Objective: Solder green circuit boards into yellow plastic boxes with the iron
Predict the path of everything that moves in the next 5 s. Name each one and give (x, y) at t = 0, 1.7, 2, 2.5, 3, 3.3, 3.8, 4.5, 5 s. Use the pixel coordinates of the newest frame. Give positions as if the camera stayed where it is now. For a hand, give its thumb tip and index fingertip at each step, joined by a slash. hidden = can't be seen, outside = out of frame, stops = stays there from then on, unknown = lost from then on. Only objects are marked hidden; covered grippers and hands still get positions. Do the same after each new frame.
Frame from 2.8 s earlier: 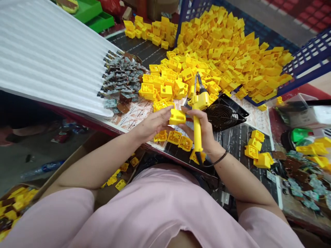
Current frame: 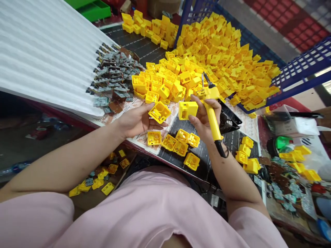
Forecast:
yellow soldering iron: (212, 109) (184, 116) (180, 115) (180, 113) (211, 123) (209, 152) (214, 149) (195, 137) (197, 137)
yellow plastic box: (160, 112) (151, 123) (152, 122) (156, 125) (158, 130) (160, 130) (162, 130) hidden hidden
yellow plastic box: (187, 110) (169, 125) (170, 124) (169, 123) (171, 126) (171, 126) (173, 126) (172, 129) (171, 131)
yellow plastic box: (192, 162) (192, 162) (192, 162) (192, 162) (192, 162) (192, 161) (194, 153) (189, 151) (190, 151)
left hand: (158, 104)/(164, 110) (143, 119)/(158, 117) (149, 121)/(151, 112) (152, 120)/(162, 123) (159, 128)/(164, 121) (162, 148)/(164, 144) (168, 154)/(174, 135) (168, 121)/(168, 123) (172, 123)/(180, 131)
right hand: (190, 119)/(202, 103) (170, 127)/(173, 117) (168, 128)/(170, 118) (168, 127)/(171, 116) (187, 140)/(198, 125) (190, 170)/(196, 156) (190, 166)/(201, 148) (178, 158)/(184, 138) (181, 157)/(187, 138)

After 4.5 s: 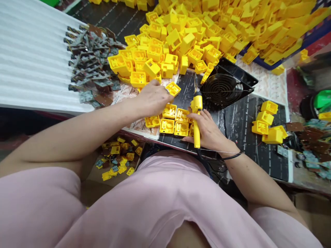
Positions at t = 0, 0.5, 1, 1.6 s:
yellow soldering iron: (197, 114) (198, 114) (194, 115) (189, 121)
left hand: (163, 102)/(164, 105) (166, 103)/(179, 110) (167, 134)/(174, 107) (174, 131)/(177, 114)

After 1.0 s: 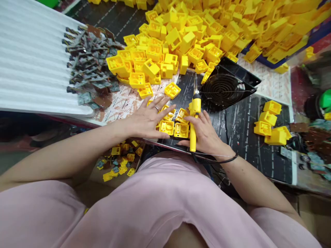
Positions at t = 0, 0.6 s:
yellow soldering iron: (194, 116) (189, 122)
yellow plastic box: (167, 127) (172, 131)
left hand: (167, 135)/(174, 107) (174, 133)/(177, 115)

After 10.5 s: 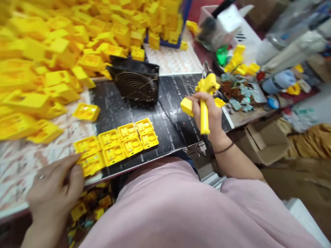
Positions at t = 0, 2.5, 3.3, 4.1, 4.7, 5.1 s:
yellow soldering iron: (205, 95) (154, 103) (153, 119) (156, 123) (136, 133) (110, 148)
yellow plastic box: (187, 106) (112, 116) stops
right hand: (191, 100)/(188, 97) (159, 100)/(152, 87) (168, 114)/(156, 111) (163, 111)/(152, 114) (141, 147)/(139, 117) (98, 174)/(96, 168)

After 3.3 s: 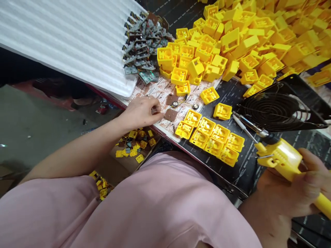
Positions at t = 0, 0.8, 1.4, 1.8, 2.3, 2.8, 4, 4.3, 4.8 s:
yellow soldering iron: (284, 160) (271, 160) (265, 157) (217, 138) (185, 128) (194, 127) (233, 169) (215, 166) (214, 168)
left hand: (162, 114)/(157, 114) (176, 119)/(177, 123) (177, 124)/(175, 127) (173, 124)/(172, 128) (163, 118)/(160, 120) (164, 118)/(163, 121) (176, 128)/(174, 131) (178, 127)/(173, 130) (179, 127)/(172, 130)
right hand: (321, 178)/(311, 163) (312, 167)/(276, 149) (268, 176)/(278, 147) (197, 145)/(196, 139) (173, 136)/(174, 131) (165, 143)/(178, 127) (232, 172)/(242, 154) (205, 166)/(213, 169) (205, 168)/(214, 173)

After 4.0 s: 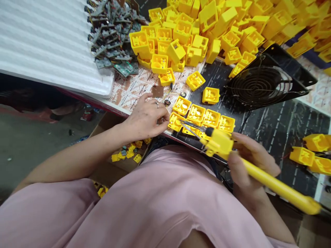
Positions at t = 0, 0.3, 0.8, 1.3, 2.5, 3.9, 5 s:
yellow soldering iron: (228, 150) (209, 150) (209, 152) (210, 151) (224, 142) (207, 145) (236, 108)
left hand: (166, 120)/(165, 123) (168, 119)/(164, 122) (169, 119)/(163, 123) (168, 119)/(163, 122) (155, 96)/(154, 96) (171, 113)/(166, 119) (161, 93)/(156, 97)
right hand: (227, 153)/(233, 134) (201, 153)/(208, 153) (200, 154)/(209, 158) (202, 154)/(208, 146) (217, 148)/(240, 132) (198, 149)/(209, 151) (212, 124)/(212, 111)

